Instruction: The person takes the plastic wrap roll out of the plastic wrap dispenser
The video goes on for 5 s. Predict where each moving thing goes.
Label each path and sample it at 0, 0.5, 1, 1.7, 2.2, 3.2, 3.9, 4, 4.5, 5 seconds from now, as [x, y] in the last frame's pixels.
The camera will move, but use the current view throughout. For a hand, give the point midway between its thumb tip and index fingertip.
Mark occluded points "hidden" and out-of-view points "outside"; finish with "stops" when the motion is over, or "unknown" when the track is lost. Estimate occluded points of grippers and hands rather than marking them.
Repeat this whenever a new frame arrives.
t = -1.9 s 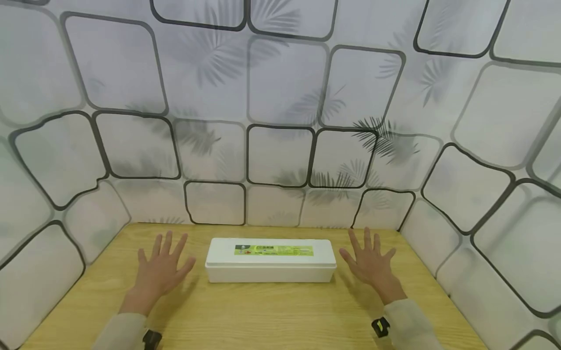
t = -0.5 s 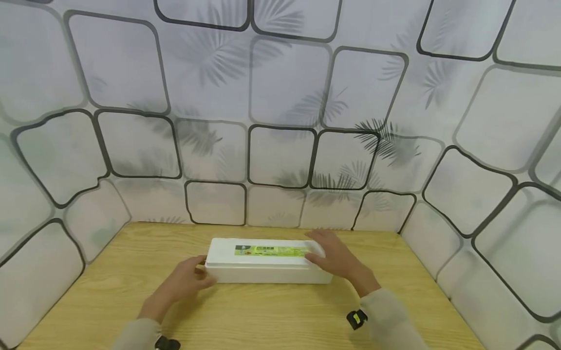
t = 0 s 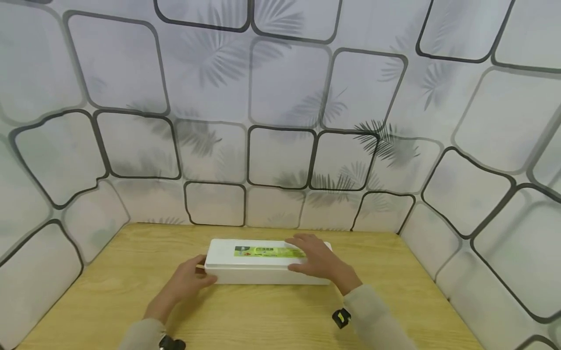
white dispenser lid with green label: [270, 254] [270, 254] [270, 253] [271, 253] [270, 252] [289, 247] [309, 248] [313, 247] [327, 247] [336, 245]
right hand: [288, 253] [281, 257] [275, 258] [273, 259] [272, 259] [290, 255] [312, 256] [315, 255] [328, 255] [336, 253]

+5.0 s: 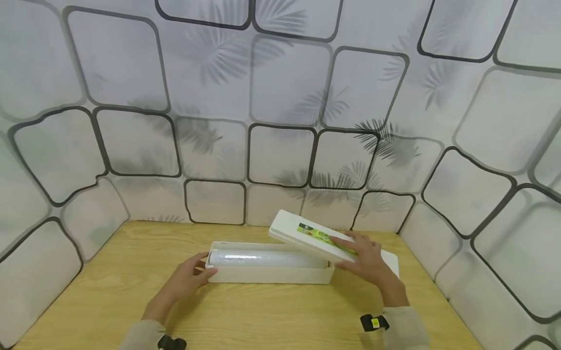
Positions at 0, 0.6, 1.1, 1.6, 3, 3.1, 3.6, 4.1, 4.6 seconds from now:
white dispenser lid with green label: [333, 242] [348, 241] [368, 241] [381, 247] [410, 270] stops
right hand: [333, 250] [348, 248] [365, 248] [377, 252] [401, 267] [401, 268] [402, 273] [392, 267] [366, 258]

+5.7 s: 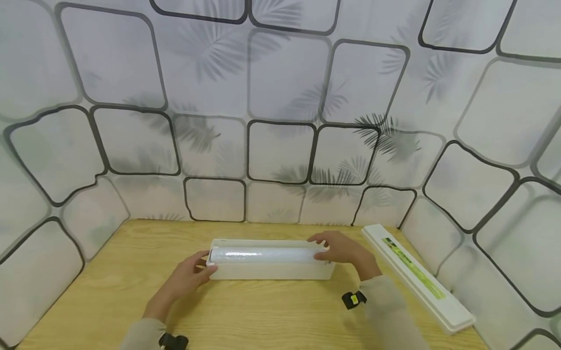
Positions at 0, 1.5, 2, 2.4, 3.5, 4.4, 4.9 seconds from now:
right hand: [310, 249] [291, 256] [288, 255] [288, 255] [285, 250] [290, 243] [296, 244]

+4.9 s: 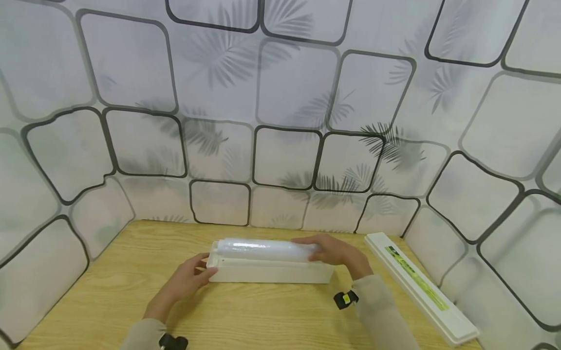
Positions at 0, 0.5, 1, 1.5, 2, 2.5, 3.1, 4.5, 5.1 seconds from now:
plastic wrap roll: [279, 250] [286, 254] [297, 259] [306, 258] [317, 253] [330, 249] [340, 246] [352, 243] [349, 252]
right hand: [300, 249] [308, 255] [320, 261] [328, 261] [337, 257] [350, 254] [358, 252] [370, 253] [366, 258]

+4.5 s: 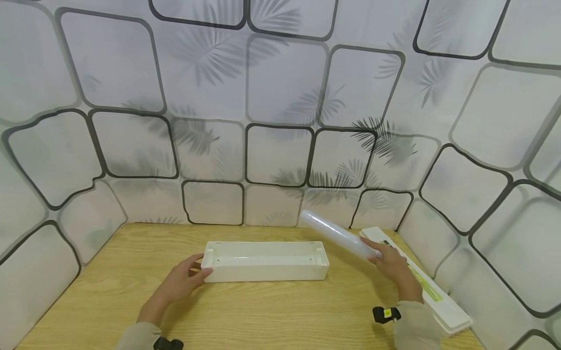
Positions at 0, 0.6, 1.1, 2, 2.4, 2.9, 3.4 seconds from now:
plastic wrap roll: [346, 239] [344, 248] stops
right hand: [364, 248] [360, 253] [361, 255] [360, 255] [360, 255] [358, 256] [351, 256]

